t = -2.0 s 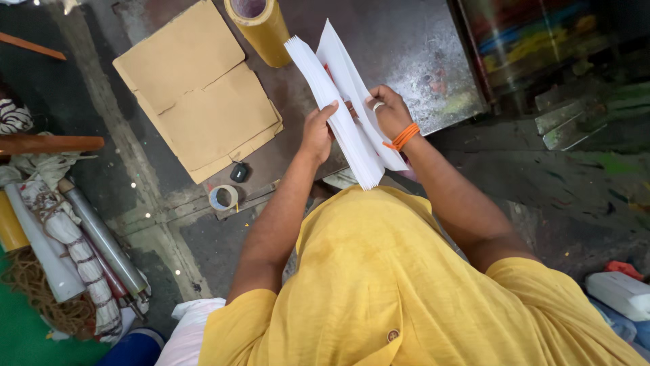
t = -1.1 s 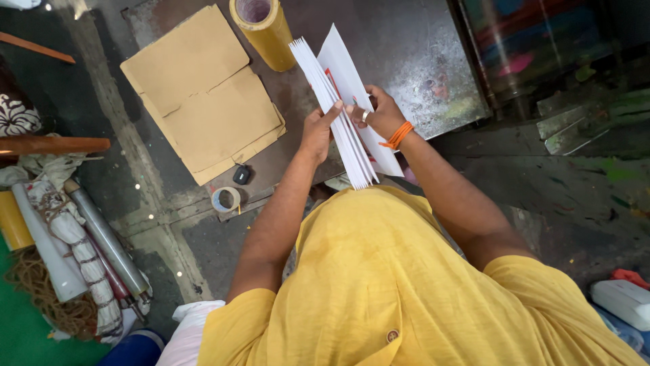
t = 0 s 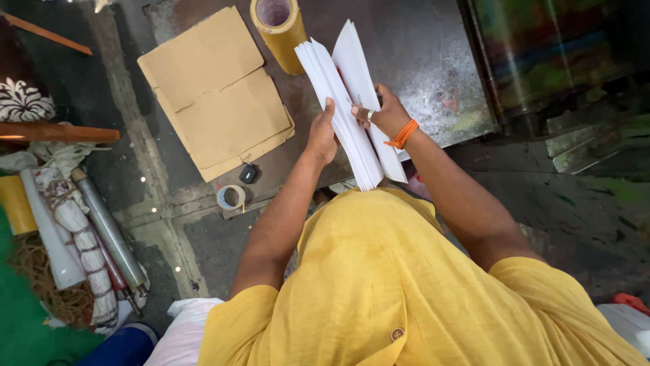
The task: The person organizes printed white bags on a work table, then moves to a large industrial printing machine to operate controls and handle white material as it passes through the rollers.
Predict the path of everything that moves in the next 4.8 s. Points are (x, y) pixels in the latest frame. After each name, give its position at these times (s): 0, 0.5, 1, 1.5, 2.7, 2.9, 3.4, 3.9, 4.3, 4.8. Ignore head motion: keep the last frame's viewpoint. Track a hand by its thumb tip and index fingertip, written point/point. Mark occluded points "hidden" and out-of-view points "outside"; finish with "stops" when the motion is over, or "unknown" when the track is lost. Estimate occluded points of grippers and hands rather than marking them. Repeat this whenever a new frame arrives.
stack of printed white bags: (352, 107) (345, 112) (329, 126) (324, 147) (316, 144) (311, 147) (315, 144) (316, 150) (313, 151) (316, 145)
left hand: (329, 101)/(350, 106) (330, 111)/(335, 110) (316, 125)/(323, 122) (314, 142)/(322, 140) (289, 140)/(303, 137) (303, 143)/(306, 139) (288, 137)/(305, 138) (306, 151)/(309, 142) (299, 145)/(307, 143) (290, 143)/(297, 144)
right hand: (353, 109)/(361, 91) (361, 115)/(359, 96) (332, 125)/(339, 108) (323, 153)/(331, 129) (325, 140)/(331, 121) (312, 150)/(323, 127) (331, 146)/(334, 122) (318, 146)/(326, 129) (315, 149)/(320, 134) (342, 152)/(337, 123)

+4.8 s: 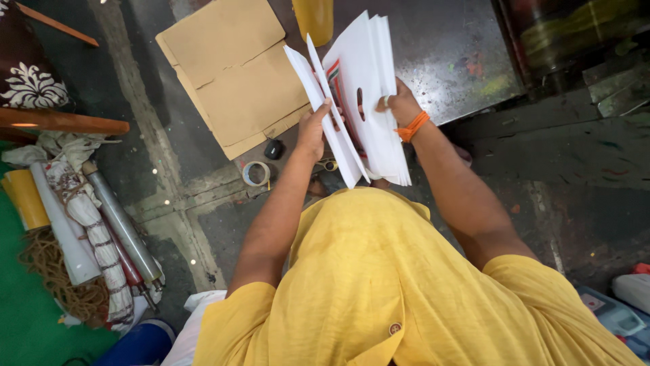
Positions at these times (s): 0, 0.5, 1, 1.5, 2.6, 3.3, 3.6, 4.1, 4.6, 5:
stack of printed white bags: (353, 104) (354, 108) (349, 118) (355, 110) (356, 113) (357, 108) (357, 106) (360, 110) stops
left hand: (327, 101)/(333, 104) (330, 107)/(334, 109) (341, 116)/(340, 114) (320, 99)/(339, 106) (336, 103)/(346, 109) (331, 94)/(339, 96) (319, 88)/(337, 94) (344, 105)/(341, 99) (342, 99)/(344, 103) (325, 92)/(342, 94)
right hand: (382, 107)/(374, 79) (370, 103)/(371, 88) (349, 112)/(352, 101) (369, 107)/(367, 93) (343, 114)/(356, 91) (375, 101)/(371, 77) (377, 98)/(372, 76) (367, 81)/(369, 79) (368, 106)/(364, 78) (369, 87)/(377, 69)

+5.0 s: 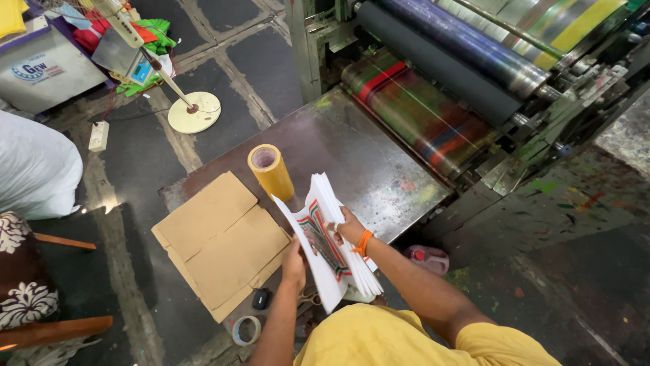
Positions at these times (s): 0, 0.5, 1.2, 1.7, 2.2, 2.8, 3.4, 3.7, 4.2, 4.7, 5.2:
left hand: (293, 236)/(308, 234) (309, 238)/(310, 236) (327, 241)/(322, 241) (314, 238)/(315, 239) (316, 230)/(320, 239) (304, 239)/(318, 235) (317, 236)/(321, 237) (327, 231)/(327, 234) (304, 234)/(310, 237) (319, 232)/(327, 234) (315, 239)/(321, 240)
right hand: (327, 224)/(330, 209) (321, 239)/(320, 222) (323, 233)/(326, 218) (330, 229)/(325, 218) (331, 228)/(331, 213) (331, 216)/(328, 212) (336, 213)/(329, 215) (332, 232)/(328, 219) (343, 207)/(339, 212) (343, 216)/(331, 223) (336, 218)/(335, 217)

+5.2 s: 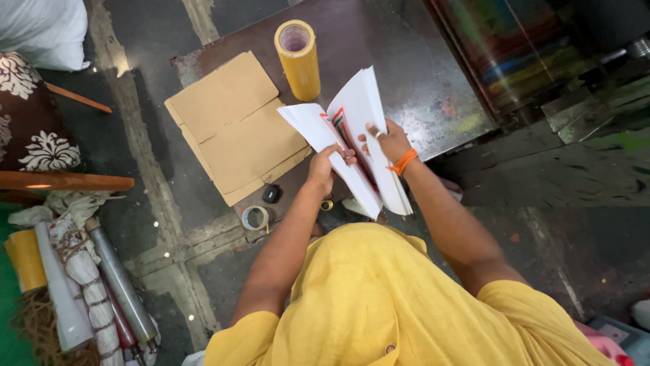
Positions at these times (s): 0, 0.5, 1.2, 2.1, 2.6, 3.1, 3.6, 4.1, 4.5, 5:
stack of printed white bags: (352, 144) (350, 145) (350, 145) (348, 143) (342, 147) (338, 155) (333, 159) (338, 154) (330, 157) (375, 114)
left hand: (337, 147)/(343, 149) (357, 145)/(355, 146) (336, 154)/(336, 146) (341, 146)/(339, 142) (348, 145)/(350, 145) (347, 150)/(348, 150) (340, 154)/(340, 157) (318, 159)/(328, 156) (328, 146)/(337, 149) (369, 92)/(387, 98)
right hand: (367, 129)/(365, 127) (362, 125)/(356, 129) (368, 130)/(366, 124) (370, 138)/(366, 125) (357, 128)/(351, 132) (356, 139)/(350, 142) (345, 162)/(342, 155) (382, 128)/(380, 120) (341, 161)/(337, 153) (405, 166)/(389, 171)

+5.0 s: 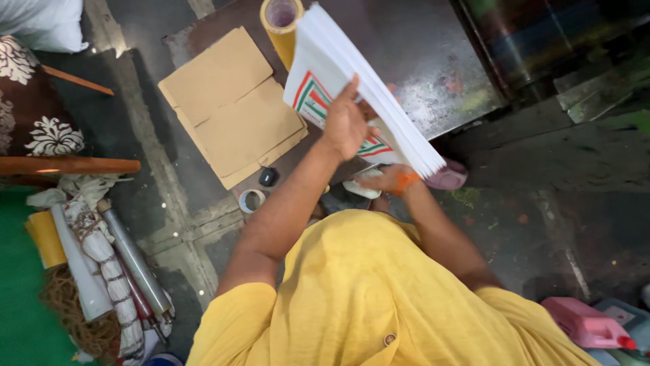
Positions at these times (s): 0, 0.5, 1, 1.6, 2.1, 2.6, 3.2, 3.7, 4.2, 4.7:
stack of printed white bags: (361, 97) (368, 107) (346, 136) (354, 103) (364, 120) (369, 107) (369, 108) (380, 183) (363, 102) (365, 107)
left hand: (352, 73)/(375, 79) (374, 84)/(408, 93) (300, 145)/(304, 152) (296, 155)/(283, 148) (296, 153)/(291, 148) (317, 130)/(306, 125) (295, 153)/(282, 143) (321, 181)/(315, 176) (307, 158)/(296, 150) (306, 161)/(297, 152)
right hand: (401, 149)/(386, 154) (390, 111)/(384, 104) (422, 143)/(419, 134) (423, 128)/(429, 114) (431, 107)/(431, 96) (426, 90)/(460, 66) (430, 75)/(413, 49) (419, 150)/(423, 141) (416, 111)/(420, 98) (414, 113)/(418, 103)

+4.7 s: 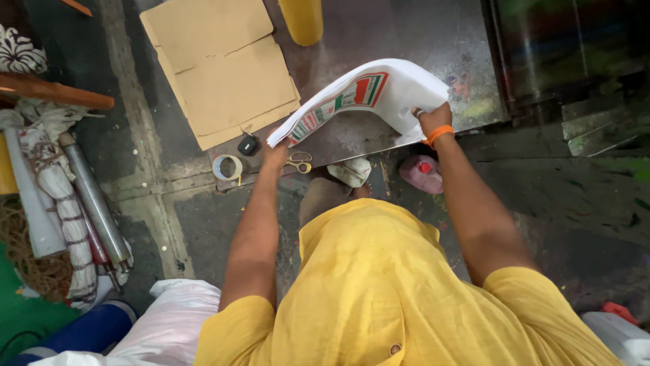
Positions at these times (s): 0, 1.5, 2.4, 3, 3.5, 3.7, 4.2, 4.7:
stack of printed white bags: (364, 89) (347, 132) (354, 119) (353, 126) (335, 92) (349, 110) (335, 132) (338, 134)
left hand: (291, 136)/(282, 123) (287, 155)/(296, 151) (311, 135)/(314, 138) (285, 149)/(284, 144) (348, 134)/(318, 65) (348, 108)/(341, 88) (282, 141)/(271, 126) (281, 139)/(275, 131)
right hand: (413, 108)/(419, 98) (426, 157)/(414, 147) (308, 151)/(316, 139) (446, 114)/(445, 101) (452, 66)/(441, 54) (351, 50)/(334, 36) (401, 159)/(411, 159) (392, 147)/(408, 140)

